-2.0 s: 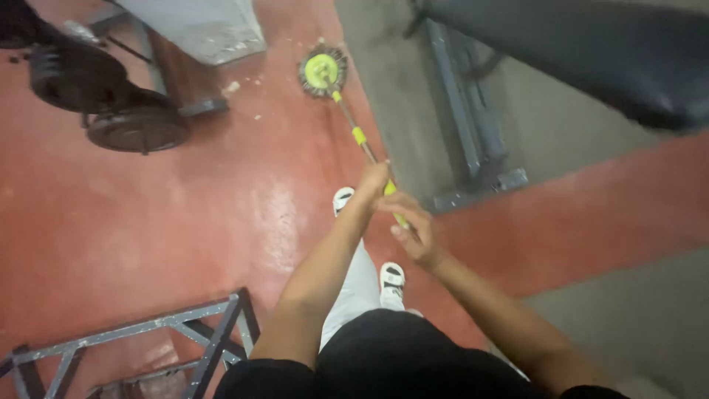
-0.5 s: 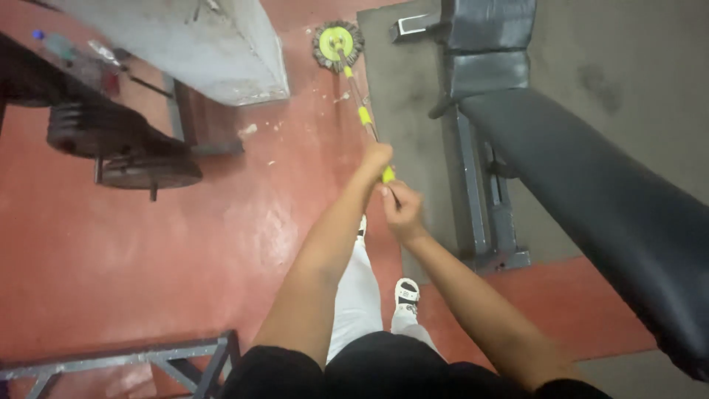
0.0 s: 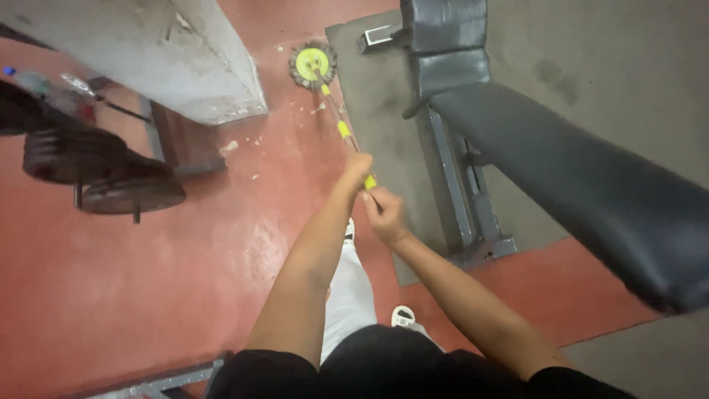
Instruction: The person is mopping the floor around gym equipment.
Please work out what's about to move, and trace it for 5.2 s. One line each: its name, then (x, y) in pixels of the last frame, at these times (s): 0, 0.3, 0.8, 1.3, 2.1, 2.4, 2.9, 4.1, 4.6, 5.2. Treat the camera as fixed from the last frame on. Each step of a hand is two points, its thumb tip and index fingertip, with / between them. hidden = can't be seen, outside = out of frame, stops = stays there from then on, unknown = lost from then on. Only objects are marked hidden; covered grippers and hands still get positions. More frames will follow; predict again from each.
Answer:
yellow-green spin mop: (340, 123) (382, 223) (443, 329) (378, 216) (319, 178) (287, 114) (316, 167) (316, 243) (317, 309) (281, 252)
left hand: (368, 159)/(352, 142) (410, 247)/(396, 223) (478, 355)/(452, 334) (402, 244)/(377, 223) (365, 219)/(354, 217) (323, 147)/(322, 146) (357, 190)/(349, 186) (353, 246)/(341, 238) (373, 329)/(347, 315) (327, 247)/(326, 243)
right hand: (366, 194)/(363, 194) (423, 321)/(418, 317) outside (423, 311)/(417, 311) (363, 280)/(362, 286) (311, 188)/(310, 192) (355, 251)/(351, 253) (368, 325)/(367, 330) outside (324, 343)/(321, 342)

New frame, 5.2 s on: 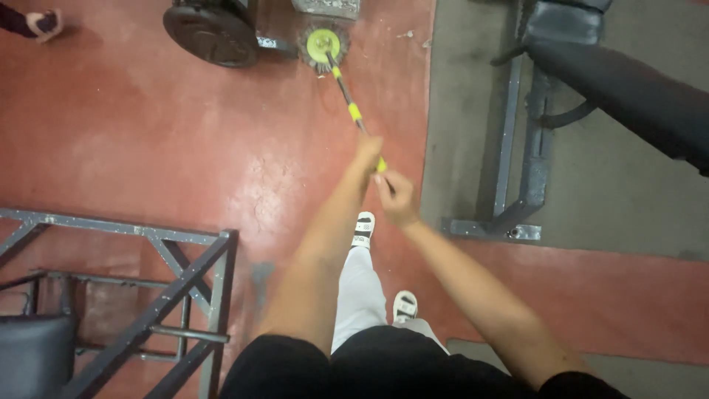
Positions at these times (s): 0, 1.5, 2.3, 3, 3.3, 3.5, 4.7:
yellow-green spin mop: (351, 104) (440, 143) (434, 272) (432, 293) (374, 198) (348, 160) (427, 130)
left hand: (380, 140)/(379, 137) (455, 187)/(445, 163) (480, 344)/(459, 335) (488, 332)/(466, 330) (416, 232)/(402, 235) (391, 185)/(375, 196) (501, 160)/(474, 180)
right hand: (379, 177)/(374, 178) (471, 222)/(467, 211) (492, 388)/(482, 371) (535, 396)/(511, 383) (446, 286)/(437, 276) (378, 262)/(372, 251) (590, 197)/(566, 188)

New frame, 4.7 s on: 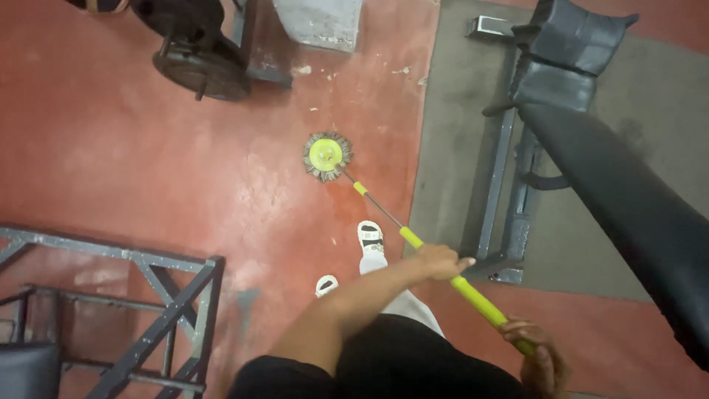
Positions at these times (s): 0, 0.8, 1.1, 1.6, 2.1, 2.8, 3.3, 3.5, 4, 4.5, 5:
yellow-green spin mop: (403, 229) (304, 158) (356, 239) (301, 309) (328, 337) (319, 365) (186, 332) (150, 320) (48, 288) outside outside
left hand: (473, 263)/(449, 271) (342, 186)/(342, 181) (408, 260)/(402, 261) (347, 297)/(344, 292) (385, 364)/(379, 346) (387, 357)/(383, 358) (249, 315)/(259, 319) (217, 300)/(226, 309) (112, 273)/(134, 271) (2, 246)/(29, 251) outside
right hand: (542, 348)/(522, 332) (377, 227)/(365, 225) (468, 327)/(449, 324) outside/(368, 398) outside outside (264, 355)/(260, 349) (216, 347)/(214, 335) (101, 314)/(105, 296) outside outside

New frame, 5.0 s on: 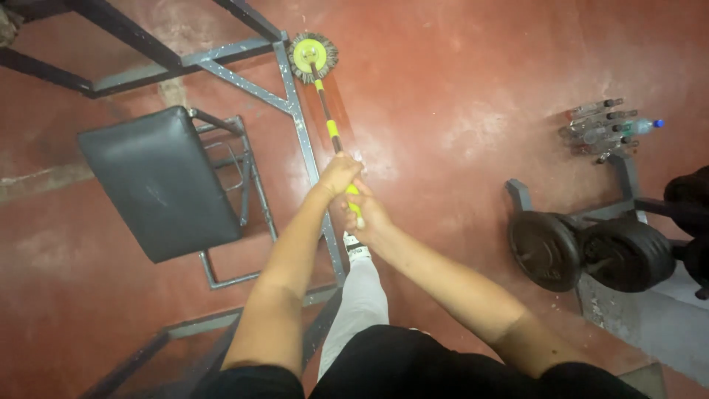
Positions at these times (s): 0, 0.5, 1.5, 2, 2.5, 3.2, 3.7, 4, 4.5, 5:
yellow-green spin mop: (330, 122) (404, 161) outside outside outside outside outside outside outside outside
left hand: (364, 164)/(359, 176) (466, 235)/(462, 239) outside outside outside outside outside outside outside outside
right hand: (351, 197)/(353, 179) (475, 252)/(463, 244) outside outside outside outside outside outside outside outside

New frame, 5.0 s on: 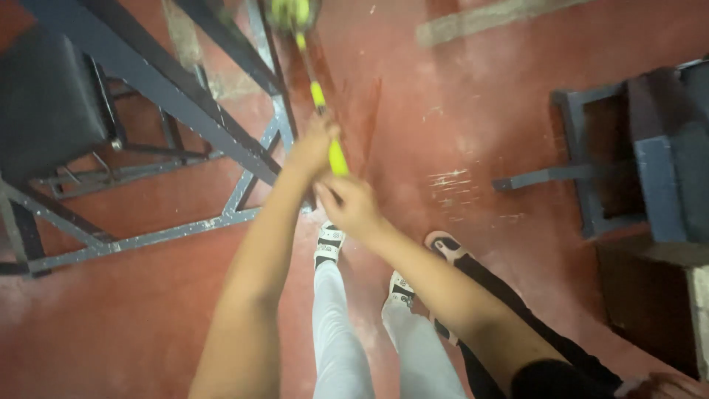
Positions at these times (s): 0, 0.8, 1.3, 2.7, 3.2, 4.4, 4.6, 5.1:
yellow-green spin mop: (316, 86) (335, 161) (352, 224) (409, 53) outside outside outside (482, 157)
left hand: (333, 147)/(337, 139) (358, 242)/(350, 224) (370, 319)/(365, 299) (412, 153)/(411, 147) outside outside (440, 50)/(447, 41) (488, 260)/(484, 247)
right hand: (319, 187)/(317, 183) (333, 301)/(335, 303) (567, 303)/(553, 298) (402, 178)/(402, 178) outside outside (456, 60)/(461, 59) (549, 319)/(523, 310)

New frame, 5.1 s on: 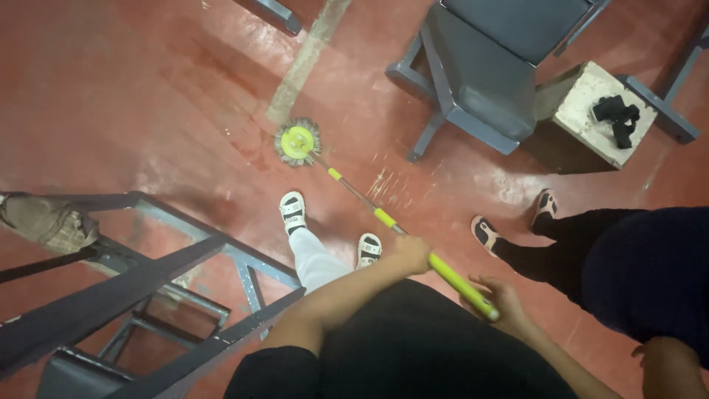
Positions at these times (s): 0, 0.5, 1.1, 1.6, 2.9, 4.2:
yellow-green spin mop: (377, 211) (291, 129) (212, 47) (345, 116) outside outside
left hand: (431, 265)/(424, 257) (329, 174)/(323, 151) (257, 95)/(260, 101) (372, 187)/(370, 184) (389, 16)/(387, 25) outside
right hand: (482, 277)/(470, 277) (357, 177)/(354, 175) (250, 107)/(251, 98) (372, 190)/(365, 188) outside outside

